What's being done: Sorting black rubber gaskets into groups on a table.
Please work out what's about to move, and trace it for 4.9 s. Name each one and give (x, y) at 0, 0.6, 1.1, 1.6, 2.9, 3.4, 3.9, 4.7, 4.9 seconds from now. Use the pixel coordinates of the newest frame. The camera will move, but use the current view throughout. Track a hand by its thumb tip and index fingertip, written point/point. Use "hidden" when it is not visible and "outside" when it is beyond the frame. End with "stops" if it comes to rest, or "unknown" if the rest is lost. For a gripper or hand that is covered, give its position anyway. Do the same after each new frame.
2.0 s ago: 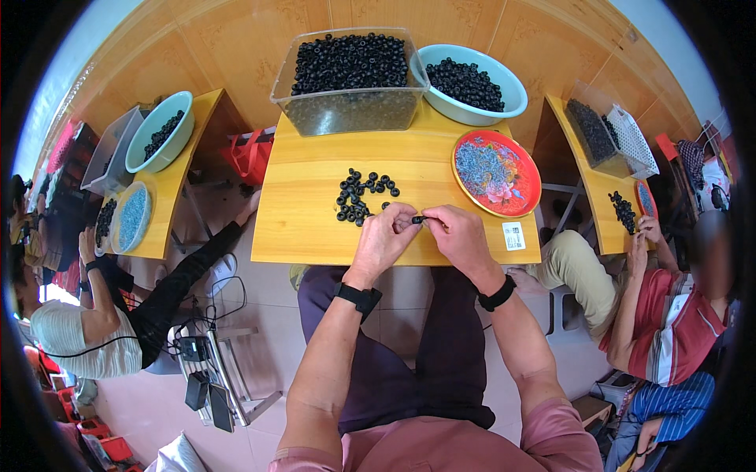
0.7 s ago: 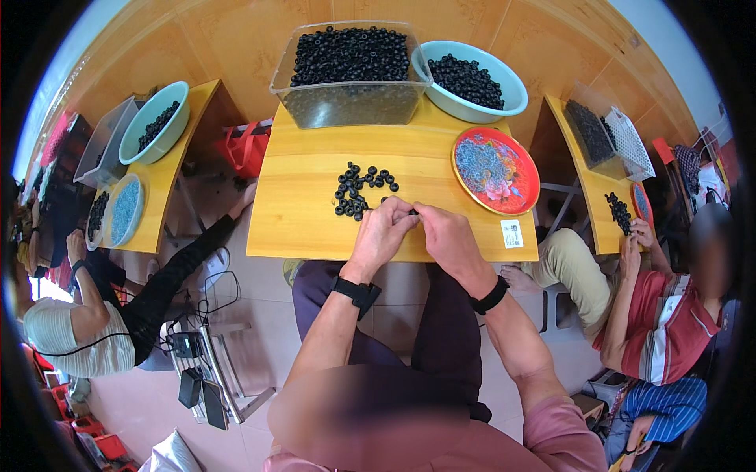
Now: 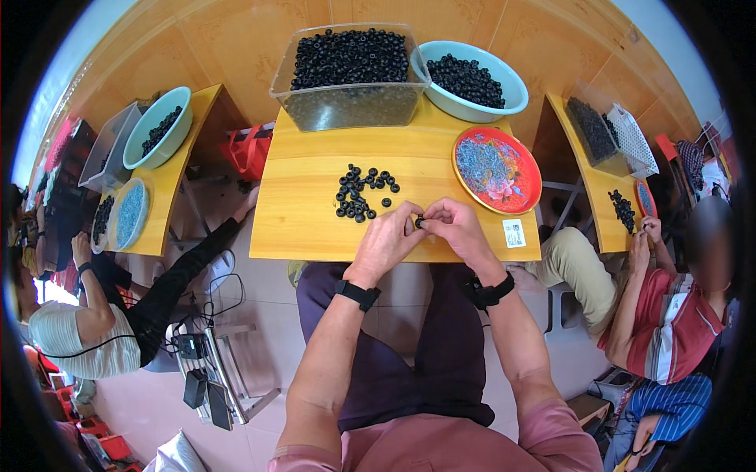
black rubber ring: (386, 202) (386, 202) (386, 202) (386, 202) (386, 202) (386, 202) (385, 204) (394, 230) (394, 229)
left hand: (422, 231)/(416, 215) (419, 226)/(406, 219) (422, 225)/(410, 218) (416, 225)/(404, 217) (415, 235)/(405, 208) (337, 215)/(328, 208) (368, 222)/(359, 218) (393, 240)/(389, 232) (394, 240)/(387, 231)
right hand: (423, 224)/(426, 217) (419, 223)/(421, 222) (419, 222)/(422, 220) (412, 221)/(415, 218) (414, 224)/(413, 220) (494, 96)/(501, 81) (390, 212)/(390, 200) (409, 240)/(407, 229) (494, 192)/(492, 185)

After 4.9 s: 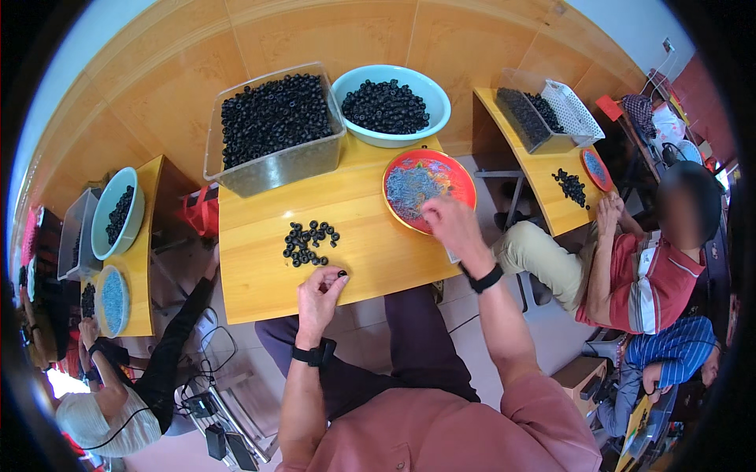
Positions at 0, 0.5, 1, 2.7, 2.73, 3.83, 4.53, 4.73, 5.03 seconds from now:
black rubber ring: (333, 244) (333, 244) (333, 244) (333, 244) (333, 244) (333, 244) (335, 240) (344, 248) (353, 250)
thin metal pin: hidden hidden (415, 219) (350, 261) (349, 262) (346, 265) hidden hidden hidden
right hand: (429, 213)/(426, 207) (465, 208)/(461, 208) (422, 225)/(419, 218) (350, 259)/(352, 256) (350, 259)/(352, 256) (349, 262)/(349, 258) (346, 243)/(339, 236) (347, 244)/(343, 238) (357, 252)/(355, 246)

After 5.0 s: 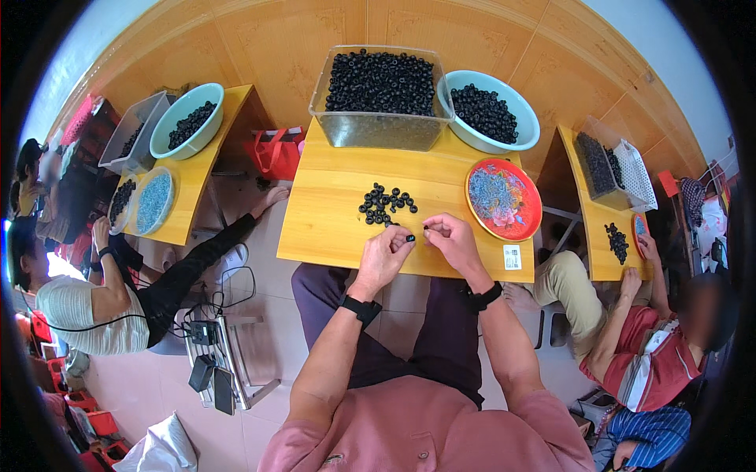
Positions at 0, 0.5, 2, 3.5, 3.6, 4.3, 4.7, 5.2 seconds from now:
black rubber ring: (410, 238) (409, 240) (424, 238) (427, 238) (427, 237) (423, 243) stops
black rubber ring: (426, 228) (421, 234) (434, 237) (431, 239) (431, 238) (429, 244) stops
left hand: (413, 243)/(408, 236) (412, 245)/(406, 237) (426, 245)/(421, 236) (429, 242)/(424, 231) (430, 244)/(425, 232) (430, 251)/(422, 237) stops
right hand: (427, 232)/(426, 226) (425, 237)/(421, 231) (438, 238)/(437, 231) (434, 234)/(433, 228) (434, 233)/(434, 227) (429, 245)/(429, 242) stops

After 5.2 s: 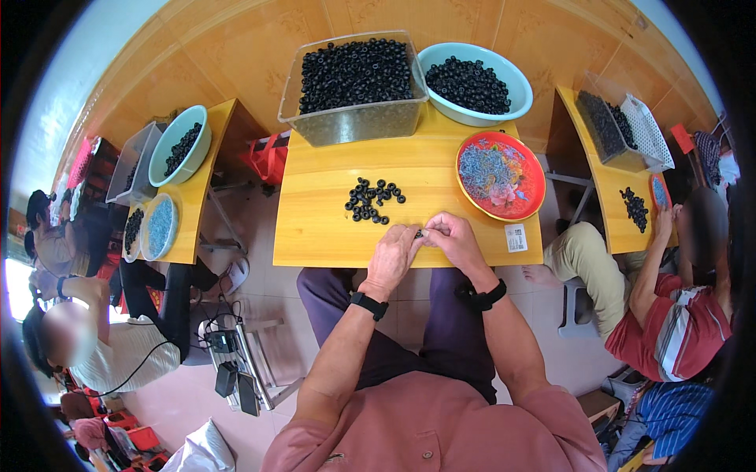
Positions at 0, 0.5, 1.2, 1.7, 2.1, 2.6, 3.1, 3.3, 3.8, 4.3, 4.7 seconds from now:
black rubber ring: (400, 199) (400, 199) (400, 199) (400, 199) (405, 195) (414, 224) (414, 226) stops
left hand: (423, 241)/(417, 229) (419, 241)/(417, 226) (429, 243)/(422, 221) (431, 240)/(415, 249) (428, 243)/(412, 253) (407, 227)/(405, 218) (410, 231)/(408, 222) (409, 233)/(407, 224) (414, 235)/(411, 228) stops
right hand: (426, 231)/(427, 230) (418, 235)/(421, 231) (451, 226)/(446, 223) (434, 181)/(429, 177) (410, 201)/(415, 194) (418, 226)/(417, 216) (421, 227)/(418, 221) (424, 228)/(421, 224) (497, 190)/(497, 181) stops

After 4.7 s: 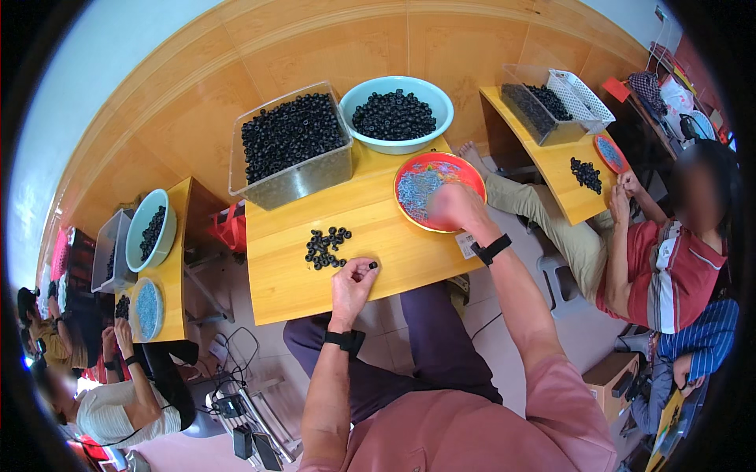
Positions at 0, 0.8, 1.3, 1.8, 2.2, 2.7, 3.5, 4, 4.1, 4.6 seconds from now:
thin metal pin: hidden (433, 207) (409, 233) (384, 259) (383, 258) (381, 259) (379, 261) hidden hidden hidden
right hand: (444, 203)/(443, 199) (435, 210)/(438, 206) (376, 269)/(379, 261) (385, 260)/(389, 254) (384, 259)/(386, 256) (383, 261)/(385, 257) (382, 263)/(382, 257) (380, 256)/(380, 252) (375, 245)/(375, 243) (348, 243)/(346, 242)

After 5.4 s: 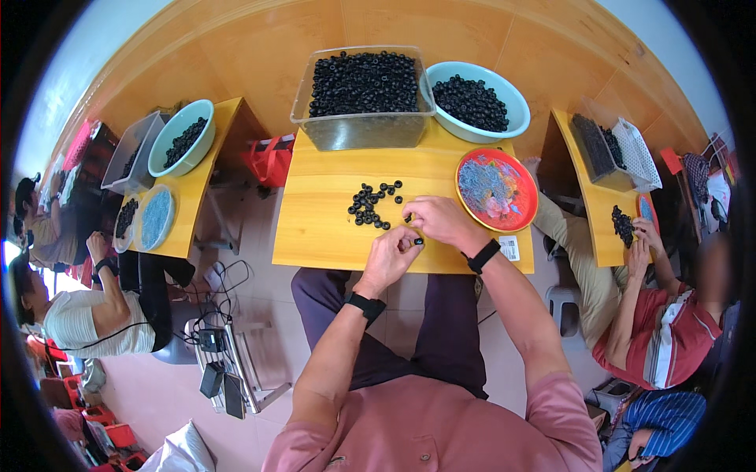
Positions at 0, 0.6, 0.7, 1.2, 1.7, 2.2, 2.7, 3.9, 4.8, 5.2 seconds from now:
black rubber ring: (418, 241) (415, 238) (415, 238) (416, 236) (417, 237) (415, 234) (413, 235) (400, 247) hidden hidden
black rubber ring: (408, 218) (425, 231) (425, 232) (424, 231) (423, 236) (418, 234) (416, 235) (402, 248) hidden hidden
left hand: (419, 246)/(412, 238) (418, 242)/(411, 237) (417, 243)/(411, 236) (417, 241)/(413, 232) (419, 241)/(412, 234) (415, 239)/(409, 235) (414, 241)/(408, 230) (414, 248)/(404, 242) (420, 247)/(400, 256) (405, 235)/(396, 217)
right hand: (416, 224)/(411, 215) (427, 230)/(428, 227) (426, 234)/(426, 230) (429, 233)/(428, 228) (426, 236)/(423, 231) (423, 228)/(420, 227) (422, 234)/(419, 225) (408, 243)/(411, 240) (415, 199)/(412, 199) (400, 206)/(404, 201)

